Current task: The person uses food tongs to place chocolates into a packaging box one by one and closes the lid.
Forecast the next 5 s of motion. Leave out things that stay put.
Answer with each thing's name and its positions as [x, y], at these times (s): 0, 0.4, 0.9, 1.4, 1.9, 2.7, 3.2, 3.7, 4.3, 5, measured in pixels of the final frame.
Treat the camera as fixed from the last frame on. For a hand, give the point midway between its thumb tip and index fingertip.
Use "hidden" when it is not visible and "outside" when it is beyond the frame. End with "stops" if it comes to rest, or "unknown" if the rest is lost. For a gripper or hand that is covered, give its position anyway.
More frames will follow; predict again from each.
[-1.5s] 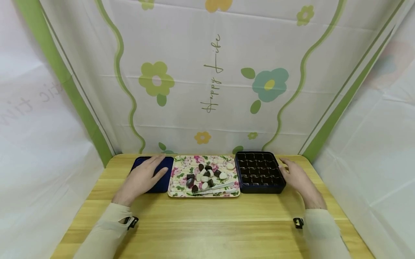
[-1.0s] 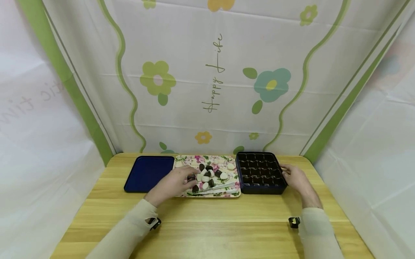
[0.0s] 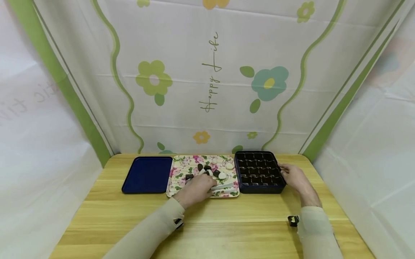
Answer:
metal food tongs with white tips: [217, 189] [217, 185] [218, 178] [218, 176] [220, 181] [204, 171] [207, 177] [208, 174] [225, 164] [250, 167]
white chocolate: hidden hidden hidden hidden hidden hidden hidden [204, 188] [224, 179] [247, 181]
left hand: [213, 194] [216, 187] [218, 179] [220, 178] [223, 188] [208, 171] [210, 181] [208, 180] [229, 174] [252, 173]

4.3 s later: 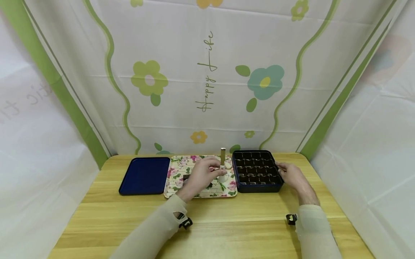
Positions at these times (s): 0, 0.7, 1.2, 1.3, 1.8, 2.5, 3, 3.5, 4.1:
metal food tongs with white tips: [222, 164] [247, 166] [245, 165] [244, 164] [226, 158] [207, 157] [203, 158] [202, 164] [205, 171]
white chocolate: [222, 179] [244, 181] stops
left hand: [226, 173] [250, 173] [248, 173] [246, 171] [229, 164] [209, 162] [203, 162] [204, 171] [206, 177]

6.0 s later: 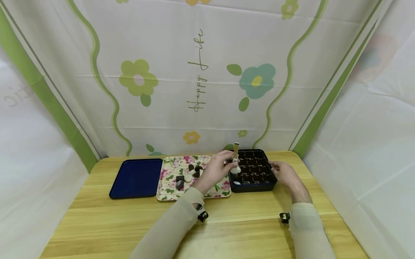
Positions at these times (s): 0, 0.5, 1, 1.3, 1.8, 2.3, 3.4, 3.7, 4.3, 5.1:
metal food tongs with white tips: [236, 158] [235, 158] [234, 159] [235, 158] [234, 158] [221, 154] [185, 162] [187, 164] [186, 163] [185, 159]
left hand: [238, 165] [236, 165] [235, 166] [236, 164] [236, 164] [224, 159] [187, 166] [187, 168] [188, 170] [187, 166]

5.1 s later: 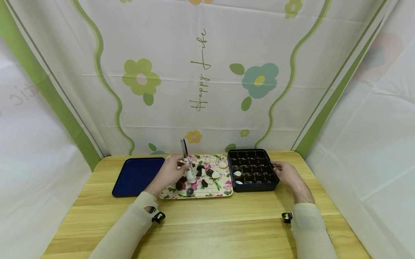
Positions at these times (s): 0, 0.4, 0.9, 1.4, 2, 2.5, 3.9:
metal food tongs with white tips: [187, 158] [189, 168] [188, 161] [187, 160] [194, 164] [218, 150] [230, 147]
white chocolate: [191, 178] [192, 178] [192, 179] [194, 180] [197, 177] [222, 165] [235, 166]
left hand: [189, 165] [191, 175] [190, 168] [189, 166] [196, 171] [220, 156] [232, 153]

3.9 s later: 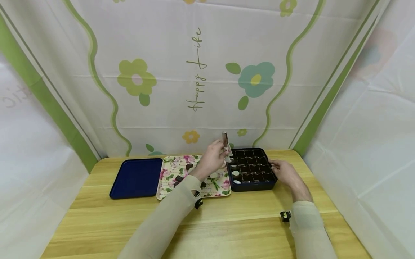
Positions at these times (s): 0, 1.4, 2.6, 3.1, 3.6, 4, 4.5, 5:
metal food tongs with white tips: [228, 147] [192, 162] [193, 161] [195, 156] [195, 158] [193, 154] [204, 140] [219, 144]
white chocolate: hidden [192, 172] [194, 170] [195, 169] [194, 170] [194, 168] [216, 156] [232, 154]
left hand: [229, 153] [193, 165] [194, 166] [197, 157] [198, 159] [196, 153] [205, 140] [218, 141]

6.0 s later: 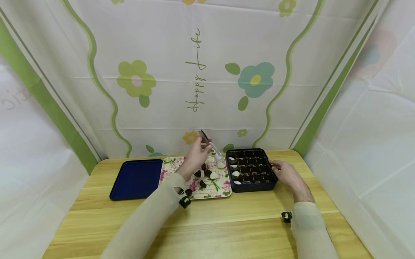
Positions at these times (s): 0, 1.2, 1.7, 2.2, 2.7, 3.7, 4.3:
metal food tongs with white tips: [211, 145] [195, 156] [186, 156] [185, 156] [183, 156] [180, 154] [174, 153]
left hand: [211, 143] [197, 157] [187, 156] [185, 156] [185, 156] [180, 153] [175, 150]

